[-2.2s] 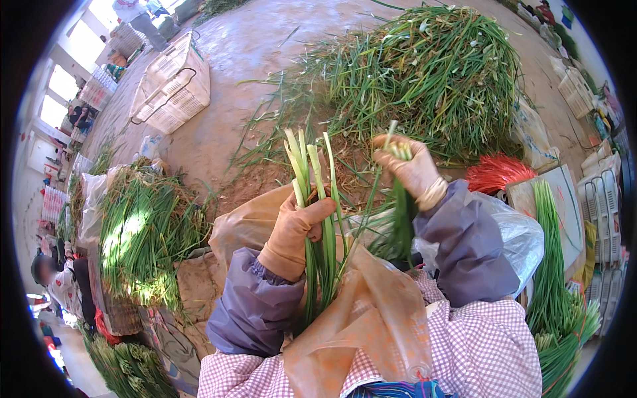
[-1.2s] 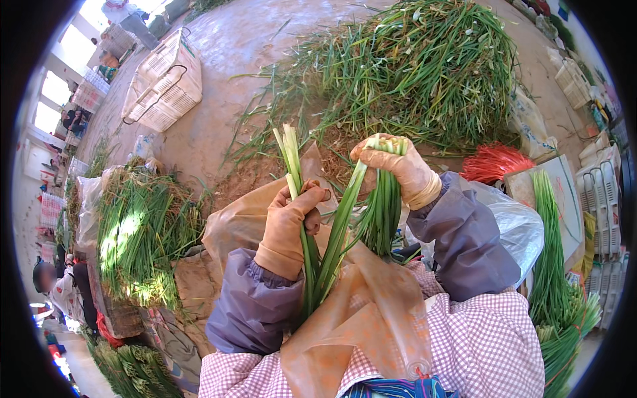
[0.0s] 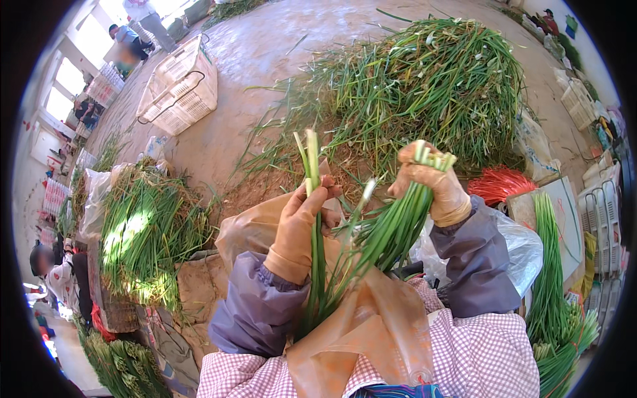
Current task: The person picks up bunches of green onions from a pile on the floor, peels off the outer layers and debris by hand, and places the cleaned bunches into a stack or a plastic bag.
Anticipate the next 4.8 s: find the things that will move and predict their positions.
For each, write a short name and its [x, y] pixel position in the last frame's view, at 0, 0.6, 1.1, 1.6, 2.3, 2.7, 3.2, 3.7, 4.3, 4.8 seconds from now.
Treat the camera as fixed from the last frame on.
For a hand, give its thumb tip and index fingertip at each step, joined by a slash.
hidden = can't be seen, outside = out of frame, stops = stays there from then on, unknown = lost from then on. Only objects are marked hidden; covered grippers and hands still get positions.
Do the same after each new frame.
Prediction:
bunch of cleaned green onions: [405, 214] [401, 208] [424, 192] [389, 203] [389, 202] [415, 187] [391, 201] [413, 193] [384, 216] [405, 218]
handful of loose green onion stalks: [317, 224] [323, 229] [335, 222] [346, 224] [348, 232] [323, 226] [323, 246] [308, 261] [338, 254] [340, 236]
left hand: [322, 188]/[329, 182] [323, 198]/[326, 192] [337, 198]/[343, 189] [342, 202]/[349, 194] [369, 194]/[366, 183] [349, 211]/[346, 212] [359, 224]/[356, 222] [307, 200]/[322, 199] [282, 201]/[278, 189] [346, 215]/[345, 214]
right hand: [415, 170]/[406, 160] [403, 154]/[399, 154] [398, 146]/[395, 132] [358, 151]/[353, 149] [374, 152]/[373, 147] [438, 116]/[438, 117] [385, 145]/[379, 138] [384, 174]/[383, 164] [355, 179]/[355, 177] [372, 185]/[369, 180]

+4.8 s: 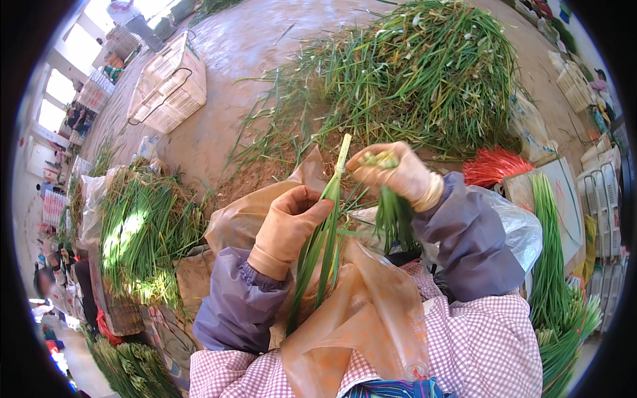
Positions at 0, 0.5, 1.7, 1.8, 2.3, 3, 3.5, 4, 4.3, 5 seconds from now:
bunch of cleaned green onions: [391, 202] [395, 202] [385, 213] [400, 196] [397, 181] [450, 146] [522, 168] [519, 170] [511, 177] [453, 207]
handful of loose green onion stalks: [324, 224] [327, 223] [335, 228] [334, 228] [338, 229] [343, 252] hidden hidden hidden hidden
left hand: [330, 203]/[329, 201] [333, 204]/[329, 201] [348, 208]/[349, 200] [342, 207]/[343, 199] [345, 208]/[346, 200] [381, 219]/[377, 211] [395, 145]/[388, 116] [438, 116]/[433, 96] [420, 147]/[420, 148] [457, 190]/[455, 161]
right hand: [354, 169]/[351, 165] [367, 169]/[368, 166] [359, 181]/[361, 180] [394, 148]/[395, 147] [401, 124]/[400, 128] [488, 70]/[474, 68] [557, 128]/[550, 99] [574, 155]/[561, 159] [591, 172]/[581, 172] [476, 140]/[473, 136]

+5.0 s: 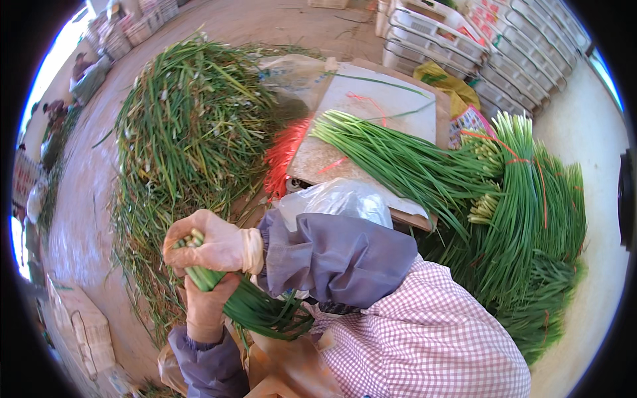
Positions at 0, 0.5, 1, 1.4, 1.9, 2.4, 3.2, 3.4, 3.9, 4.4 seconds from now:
bunch of cleaned green onions: [237, 294] [176, 269] [231, 211] [404, 95] [380, 160] [365, 166] stops
left hand: [231, 272]/[212, 248] [163, 239]/[153, 215] [287, 176]/[263, 140] [294, 123]/[290, 119] [330, 160]/[320, 163] [299, 161]/[298, 162] [266, 188]/[269, 187] [294, 219]/[295, 206] [285, 245]/[283, 235] [278, 261]/[275, 250]
right hand: [173, 263]/[170, 260] [204, 300]/[194, 220] [251, 256]/[245, 225] [419, 130]/[404, 100] [364, 185]/[376, 145] [382, 125]/[380, 122] [355, 74]/[352, 66] [284, 194]/[262, 182] [353, 125]/[354, 121] [328, 117]/[329, 116]

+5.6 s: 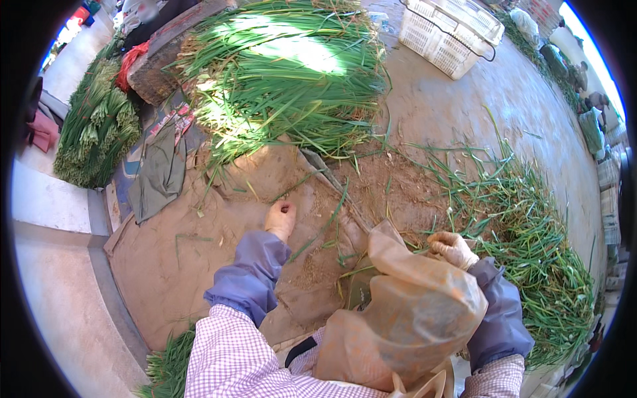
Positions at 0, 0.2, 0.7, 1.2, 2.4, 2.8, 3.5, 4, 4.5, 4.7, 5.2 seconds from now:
large bundle of unpeeled green onions: [289, 25] [289, 25] [289, 25] [289, 25] [289, 25] [289, 25] [273, 26] [260, 50] [270, 66] [263, 77] [288, 96]
left hand: [294, 205]/[289, 207] [315, 178]/[299, 185] [318, 185]/[306, 184] [330, 182]/[329, 177] [260, 26]/[249, 17] [265, 44]/[254, 42] [263, 51]/[255, 48] [266, 61]/[258, 57] [273, 158]/[267, 156] [269, 148]/[274, 146] [305, 155]/[308, 149]
right hand: [432, 244]/[429, 240] [405, 183]/[398, 184] [323, 162]/[318, 163] [327, 130]/[318, 134] [300, 35]/[309, 30] [310, 65]/[313, 47] outside [289, 25]/[297, 30] [317, 48]/[312, 43] [300, 62]/[302, 59] [305, 118]/[322, 104]

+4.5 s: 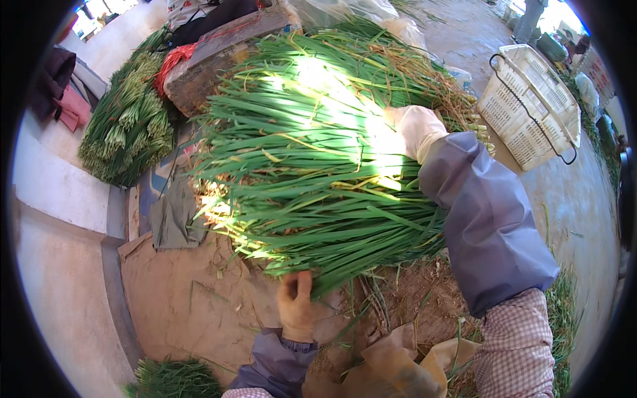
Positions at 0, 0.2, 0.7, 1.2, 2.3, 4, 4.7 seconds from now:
large bundle of unpeeled green onions: [328, 134] [316, 150] [346, 200] [353, 279] [346, 336] stops
bunch of unpeeled green onions: hidden hidden hidden [384, 64] [384, 64] [384, 64] [350, 92]
left hand: [312, 274]/[305, 264] [309, 256]/[316, 247] [349, 289]/[354, 276] [405, 366]/[413, 356] [410, 363]/[418, 349] [393, 164]/[404, 146] [376, 150]/[359, 155]
right hand: [395, 135]/[389, 122] [369, 152]/[372, 145] [360, 249]/[384, 228] [381, 315]/[384, 299] [401, 114]/[404, 117] [403, 137]/[407, 132] [403, 104]/[422, 87]

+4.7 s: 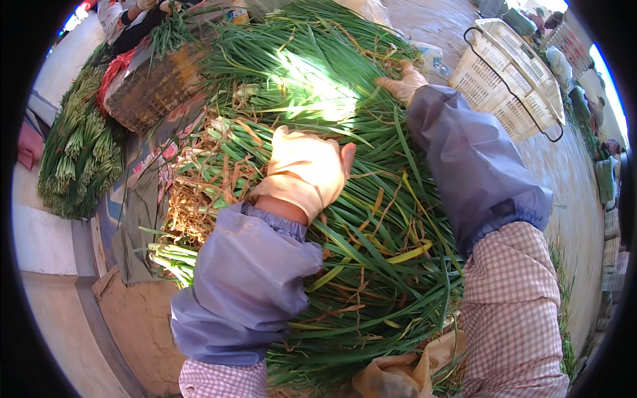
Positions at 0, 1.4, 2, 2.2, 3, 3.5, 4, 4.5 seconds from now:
bunch of unpeeled green onions: [314, 72] [306, 73] [320, 63] [305, 88] outside [432, 391] [436, 376] [439, 390]
left hand: [353, 147]/[330, 153] [357, 144]/[333, 155] [355, 138]/[332, 148] [340, 135]/[326, 135] outside [398, 360]/[415, 326] [378, 363]/[395, 342] [399, 368]/[406, 349]
right hand: [379, 83]/[400, 63] [348, 80]/[357, 78] [389, 86]/[392, 51] [392, 121]/[370, 84] [417, 335]/[387, 328] [397, 343]/[390, 330] [454, 331]/[438, 325] [433, 353]/[425, 336]

